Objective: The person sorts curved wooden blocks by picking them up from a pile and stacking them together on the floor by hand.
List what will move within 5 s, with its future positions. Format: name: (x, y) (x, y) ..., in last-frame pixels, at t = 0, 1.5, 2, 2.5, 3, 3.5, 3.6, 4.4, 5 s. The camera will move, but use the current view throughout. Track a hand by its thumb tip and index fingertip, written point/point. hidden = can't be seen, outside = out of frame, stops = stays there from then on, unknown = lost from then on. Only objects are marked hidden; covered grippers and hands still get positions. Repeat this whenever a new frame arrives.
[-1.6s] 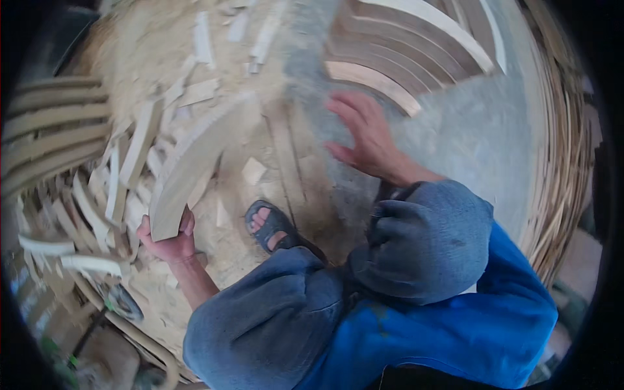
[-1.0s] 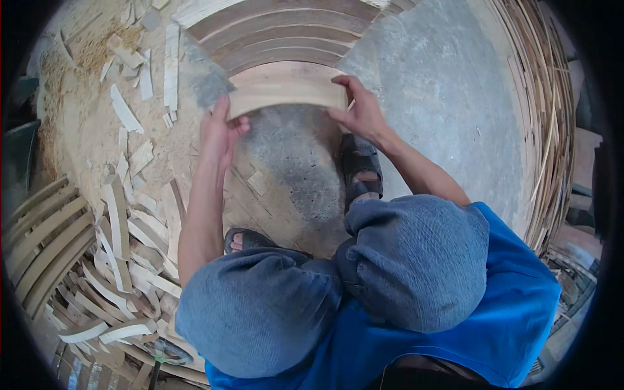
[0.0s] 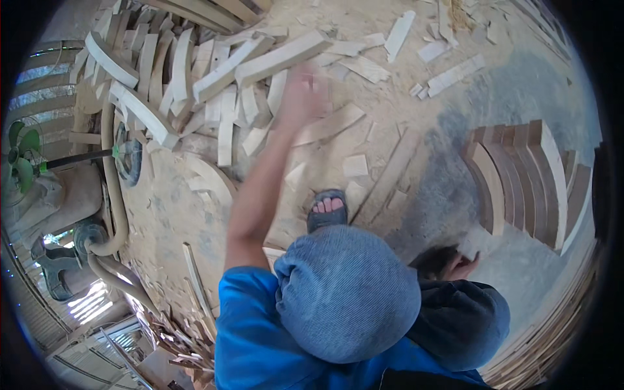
curved wooden block with grey stain: (283, 57) (467, 198) (450, 202) (472, 199) (491, 183) (494, 187) (503, 195) (497, 186) (487, 180)
left hand: (324, 83)/(313, 68) (465, 160)/(465, 144) (444, 231)/(459, 194) (448, 199)/(457, 171) (473, 162)/(469, 145) (453, 162)/(447, 130) (416, 134)/(413, 121) (478, 179)/(481, 145) (473, 151)/(469, 139)
right hand: (464, 254)/(481, 255) (494, 241)/(488, 234) (423, 257)/(429, 234) (486, 236)/(478, 225) (492, 226)/(485, 232) (498, 229)/(490, 228) (504, 235)/(495, 233) (504, 235)/(492, 230) (496, 234)/(489, 226)

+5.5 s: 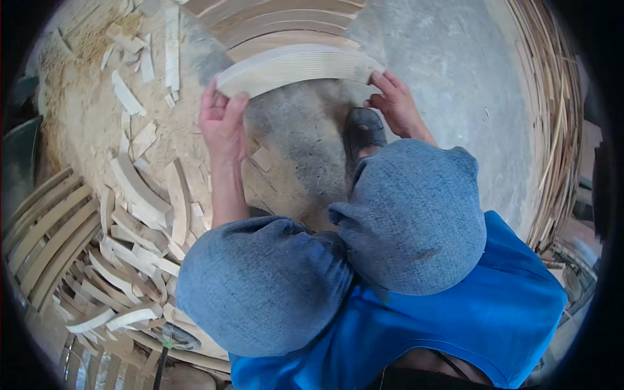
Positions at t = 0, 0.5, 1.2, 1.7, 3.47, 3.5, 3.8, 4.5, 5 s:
curved wooden block with grey stain: (297, 64) (309, 96) (295, 44) (289, 45) (292, 38) stops
curved whitish wooden block: (103, 288) (103, 288) (103, 288) (103, 288) (103, 288) (103, 288) (107, 283) (112, 187) hidden
left hand: (240, 94)/(219, 75) (257, 120)/(242, 101) (231, 71)/(225, 62) (237, 72)/(227, 59) (153, 165)/(135, 171) (139, 186)/(125, 197) (130, 269)/(123, 283) (133, 287)/(124, 248) (216, 118)/(138, 40)
right hand: (378, 74)/(365, 73) (374, 110)/(367, 114) (349, 62)/(354, 65) (336, 70)/(349, 47) (376, 69)/(377, 62) (380, 68)/(382, 61) (394, 68)/(397, 64) (248, 54)/(159, 12) outside

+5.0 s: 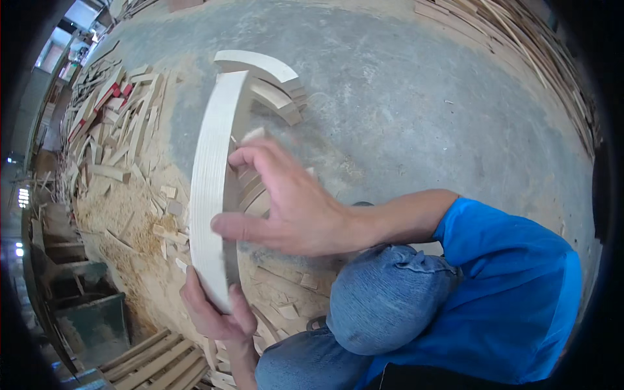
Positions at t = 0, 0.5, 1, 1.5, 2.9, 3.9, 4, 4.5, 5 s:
curved whitish wooden block: (215, 185) (259, 72) (253, 79) (252, 73) hidden hidden hidden hidden hidden
long curved white wooden block: hidden hidden hidden hidden outside outside outside (240, 364) (247, 357)
left hand: (233, 287)/(189, 270) (250, 136)/(222, 108) (249, 88)/(247, 99) (269, 92)/(263, 101) outside outside outside outside (280, 389)/(259, 379)
right hand: (228, 224)/(242, 166) (240, 89)/(247, 65) (366, 169)/(370, 146) unknown

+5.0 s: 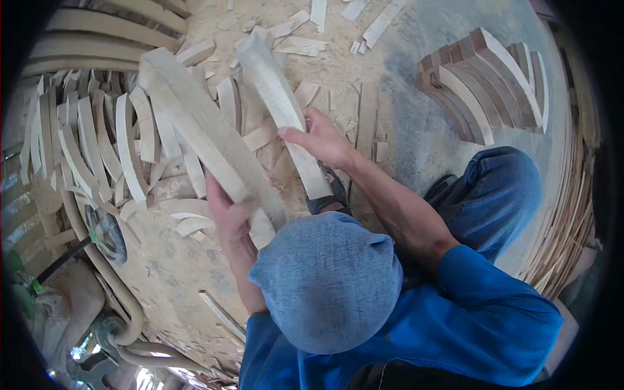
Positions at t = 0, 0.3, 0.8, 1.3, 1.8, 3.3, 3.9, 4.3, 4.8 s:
long curved white wooden block: (283, 112) (293, 112) (299, 77) (315, 72) outside (508, 176) hidden hidden hidden
long curved pale wooden block: (208, 136) (244, 117) (309, 95) (325, 83) (371, 5) (521, 175) hidden hidden hidden
curved wooden block with dark marks: (127, 146) (127, 146) (127, 146) (127, 146) (127, 146) (127, 146) (125, 139) (149, 166) (262, 85)
left hand: (254, 194)/(236, 147) (270, 168)/(240, 127) (334, 131)/(308, 102) (346, 122)/(323, 90) (390, 92)/(363, 42) (371, 136)/(360, 107) (147, 170)/(140, 177) (175, 201)/(176, 193) (190, 111)/(183, 112)
right hand: (285, 123)/(290, 122) (309, 101)/(306, 105) (326, 87)/(308, 94) (348, 72)/(330, 87) outside (509, 198)/(515, 198) (505, 223)/(506, 231) (551, 194)/(554, 201) (247, 94)/(243, 95)

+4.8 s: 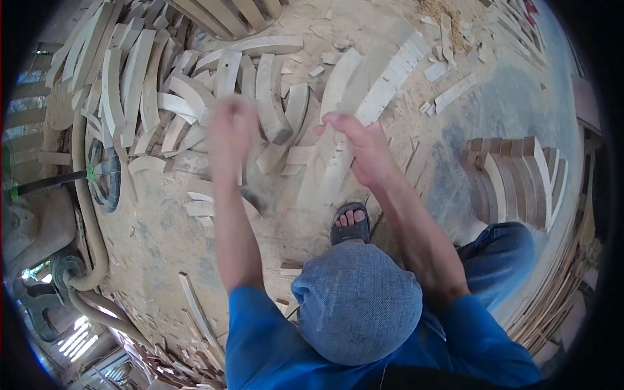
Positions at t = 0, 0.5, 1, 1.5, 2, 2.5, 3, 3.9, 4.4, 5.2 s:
curved wooden block with dark marks: (361, 122) (398, 154) (380, 161) (399, 167) (421, 172) (438, 176) (418, 182) (460, 158) (465, 160) (576, 208)
curved pinkish wooden block: (194, 96) (198, 163) hidden hidden hidden hidden hidden (226, 210) stops
curved wooden block with knot: (227, 78) (227, 78) (202, 104) (244, 136) (233, 177) stops
curved tan wooden block: (253, 46) (253, 46) (253, 46) (253, 46) (234, 54) (220, 44) (363, 106) (365, 128) (377, 129) (560, 193)
left hand: (256, 106)/(243, 101) (220, 202)/(200, 184) (214, 114)/(195, 110) (267, 160)/(241, 148) (285, 53)/(269, 43) (221, 35)/(195, 53) (314, 130)/(316, 129) (377, 174)/(377, 132) (389, 147)/(389, 124) unknown
right hand: (334, 121)/(322, 117) (381, 157)/(381, 150) (381, 143)/(360, 151) (393, 146)/(371, 154) (415, 170)/(394, 177) (413, 162)/(391, 165) (423, 126)/(386, 111) (440, 123)/(412, 111) (425, 129)/(402, 130) (580, 214)/(584, 180)

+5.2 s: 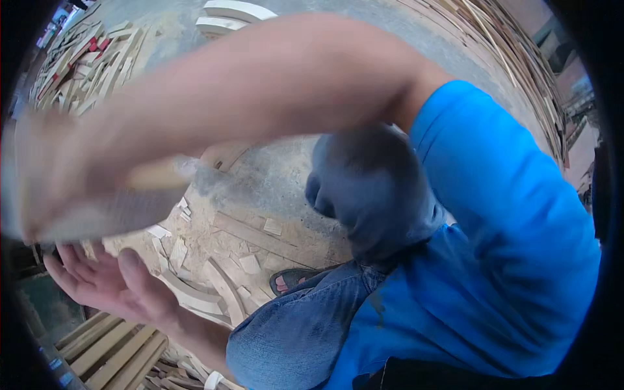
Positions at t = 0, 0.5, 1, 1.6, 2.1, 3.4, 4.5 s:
curved wooden block with dark marks: (107, 205) (363, 75) (414, 125) (415, 101) (340, 55) hidden hidden
curved wooden block with knot: (252, 361) (252, 361) (252, 361) (252, 361) (252, 361) (252, 361) (270, 374)
curved tan wooden block: (132, 175) (371, 56) (426, 124) (427, 96) (342, 40) hidden hidden
left hand: (98, 248)/(53, 263) (203, 230)/(193, 204) (203, 227)/(196, 211) (198, 235)/(190, 218) (198, 247)/(189, 230) (213, 291)/(199, 290) (273, 360)/(275, 364)
right hand: (102, 209)/(91, 163) (376, 79)/(364, 59) (427, 145)/(411, 131) (416, 108)/(425, 112) (346, 63)/(355, 62) (344, 47)/(355, 47) (90, 185)/(76, 179)

